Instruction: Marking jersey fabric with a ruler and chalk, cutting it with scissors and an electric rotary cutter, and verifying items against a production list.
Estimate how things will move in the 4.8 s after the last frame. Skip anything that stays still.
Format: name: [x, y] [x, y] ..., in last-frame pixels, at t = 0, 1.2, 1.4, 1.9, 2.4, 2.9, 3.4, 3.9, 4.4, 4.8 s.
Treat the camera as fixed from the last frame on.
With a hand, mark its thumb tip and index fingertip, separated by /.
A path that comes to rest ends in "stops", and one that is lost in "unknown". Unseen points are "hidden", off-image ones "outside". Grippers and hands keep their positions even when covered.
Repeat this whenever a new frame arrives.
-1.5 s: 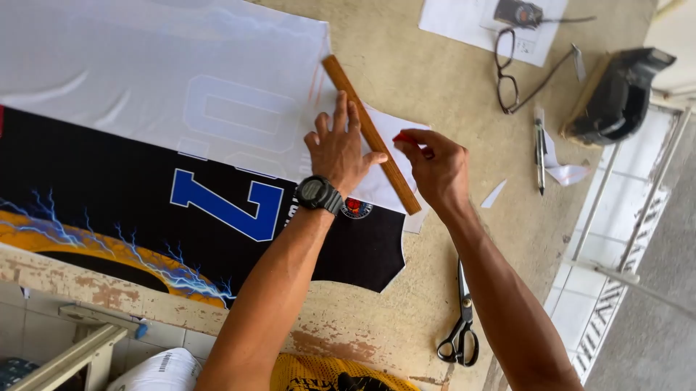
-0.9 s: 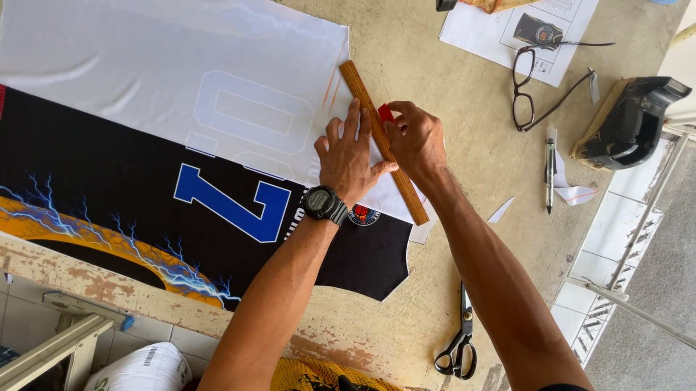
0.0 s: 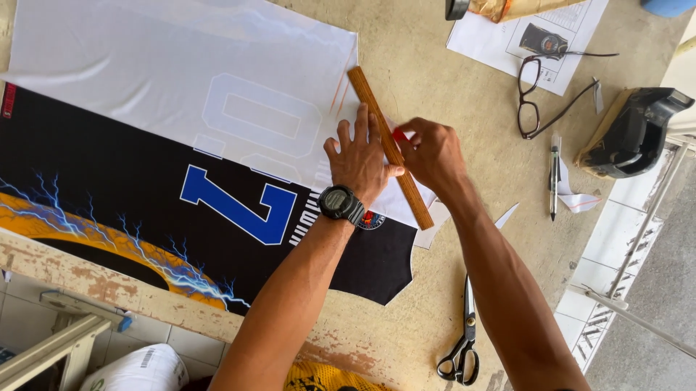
wooden ruler: [390, 148] [388, 147] [388, 146] [405, 158] [494, 189] stops
red tailor's chalk: [399, 136] [425, 199] [478, 226] [485, 239] [491, 252] [497, 265] stops
black-handled tailor's scissors: [468, 332] [468, 332] [468, 332] [468, 332] [468, 332] [461, 322] [464, 322] [449, 279] [444, 270] [444, 270]
left hand: [404, 167]/[373, 117] [402, 169]/[371, 118] [401, 168]/[371, 117] [363, 216]/[357, 187] [360, 256]/[360, 240] [394, 239]/[396, 233] [412, 219]/[405, 220] stops
right hand: [399, 139]/[396, 127] [426, 202]/[422, 194] [489, 227]/[481, 216] [453, 213]/[463, 218] [510, 263]/[514, 256] [447, 364]/[460, 344] [457, 376]/[466, 341] [445, 318]/[458, 296] [444, 310]/[453, 294] [443, 310]/[453, 293]

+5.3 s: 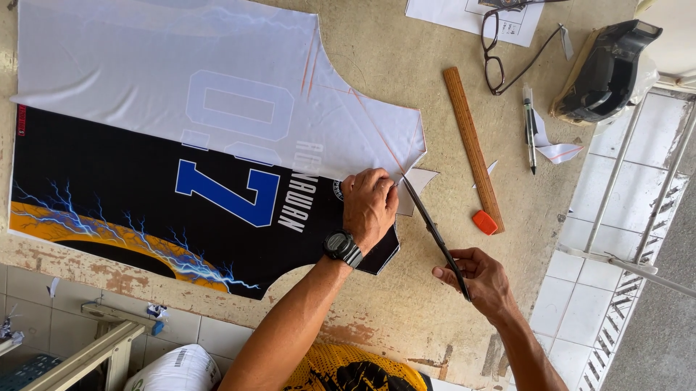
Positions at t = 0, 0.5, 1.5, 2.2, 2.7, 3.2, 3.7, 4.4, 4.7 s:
black-handled tailor's scissors: [436, 235] [436, 235] [436, 235] [435, 235] [435, 236] [446, 248] [471, 303] [456, 307] [457, 302]
left hand: [394, 187]/[392, 189] [394, 187]/[392, 189] [394, 187]/[392, 189] [393, 188]/[392, 183] [395, 188]/[392, 184] [399, 192]/[392, 187] [396, 213]/[401, 194] [277, 274]/[279, 263] [325, 260]/[336, 250]
right hand: [435, 271]/[446, 257] [434, 270]/[446, 257] [434, 271]/[446, 257] [432, 271]/[447, 254] [432, 270]/[447, 256] [449, 289]/[459, 270] [459, 325]/[483, 322] [449, 337]/[467, 315] [446, 332]/[465, 307]

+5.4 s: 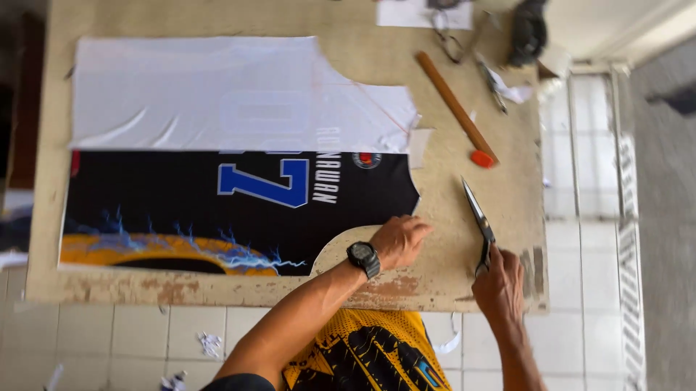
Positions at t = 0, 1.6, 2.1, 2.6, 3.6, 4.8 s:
wooden ruler: [457, 108] [457, 108] [457, 108] [457, 108] [334, 138] [284, 162]
red tailor's chalk: [481, 159] [481, 159] [481, 159] [481, 159] [481, 159] [372, 176]
right hand: [495, 275]/[494, 244] [363, 278]/[360, 279] [396, 258]/[391, 257] [458, 186]/[461, 179] [405, 147]/[407, 133] [349, 165]/[349, 168]

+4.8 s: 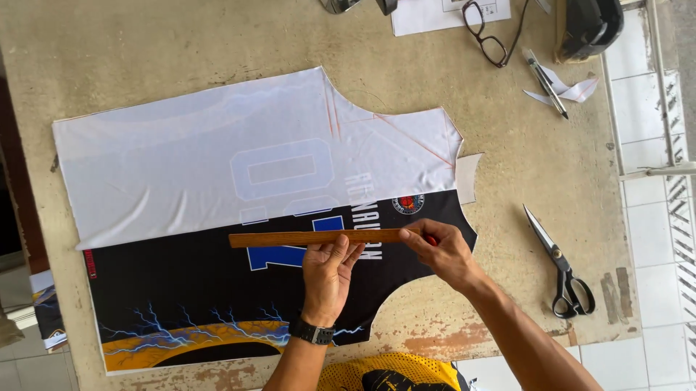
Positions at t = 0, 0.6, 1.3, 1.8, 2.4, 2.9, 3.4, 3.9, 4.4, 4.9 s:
wooden ruler: [324, 237] [359, 139] [360, 118] [364, 117] [376, 115] [383, 116] [344, 69] [300, 90] [315, 111] [320, 114]
red tailor's chalk: [431, 240] [476, 171] [456, 231] [457, 236] [419, 237] [330, 135] [330, 133] [327, 133] [386, 183] [383, 177]
left hand: [343, 236]/[335, 233] [347, 142]/[350, 131] [352, 117]/[353, 110] [355, 118]/[353, 113] [357, 120]/[352, 115] [359, 117]/[359, 115] [307, 87]/[308, 88] [319, 114]/[295, 87] [308, 120]/[284, 93] [324, 149]/[311, 87]
right hand: [402, 233]/[400, 230] [448, 154]/[453, 152] [428, 219]/[429, 219] [429, 227]/[431, 227] [409, 244]/[412, 235] [329, 143]/[331, 130] [331, 141]/[332, 132] [326, 137]/[328, 137] [382, 188]/[385, 177] [385, 183]/[389, 169]

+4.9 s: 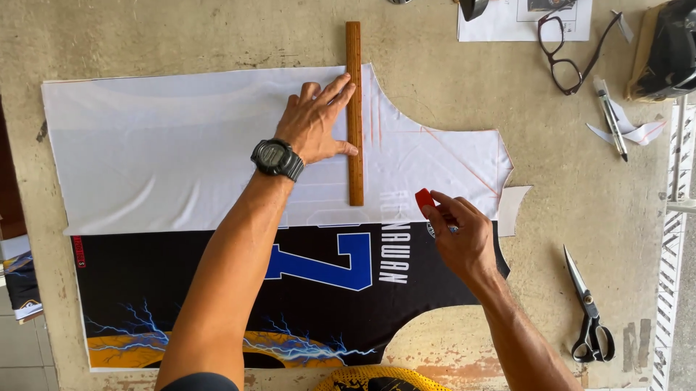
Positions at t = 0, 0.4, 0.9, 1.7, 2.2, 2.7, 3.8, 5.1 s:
wooden ruler: [355, 113] [353, 111] [355, 108] [354, 108] [353, 107] [351, 104] [352, 99] [534, 201]
red tailor's chalk: [424, 200] [418, 194] [416, 198] [407, 168] [371, 71] [364, 59] [606, 277] [432, 108]
left hand: [357, 156]/[353, 83] [357, 152]/[352, 82] [359, 151]/[354, 79] [358, 150]/[353, 79] [358, 150]/[354, 76] [359, 150]/[354, 73] [350, 132]/[336, 115] [453, 142]/[441, 122]
right hand: [427, 208]/[432, 192] [421, 202]/[422, 190] [419, 206]/[420, 196] [406, 171]/[414, 177] [371, 79]/[378, 65] [366, 68]/[367, 61] [616, 289]/[604, 260] [435, 110]/[415, 109]

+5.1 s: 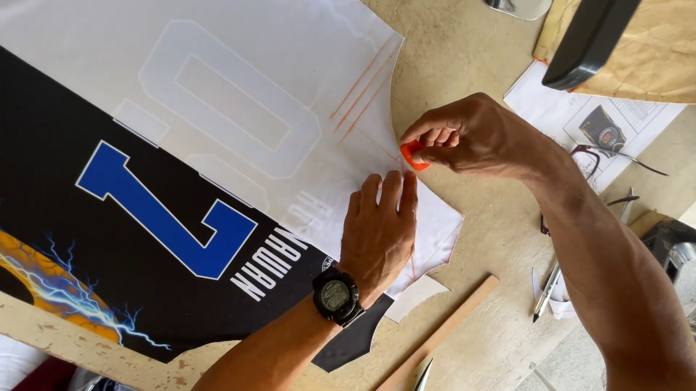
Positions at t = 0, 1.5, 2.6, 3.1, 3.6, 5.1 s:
red tailor's chalk: [414, 155] [385, 93] [386, 59] [389, 83] [386, 97] [404, 26]
left hand: [406, 204]/[411, 177] [395, 202]/[412, 176] [391, 207]/[410, 176] [393, 206]/[409, 176] [394, 205]/[410, 175] [399, 160]/[393, 130]
right hand: [416, 160]/[397, 142] [383, 92]/[381, 86] [387, 57]/[387, 52] [386, 73]/[385, 72] [383, 91]/[387, 88] [403, 14]/[410, 18]

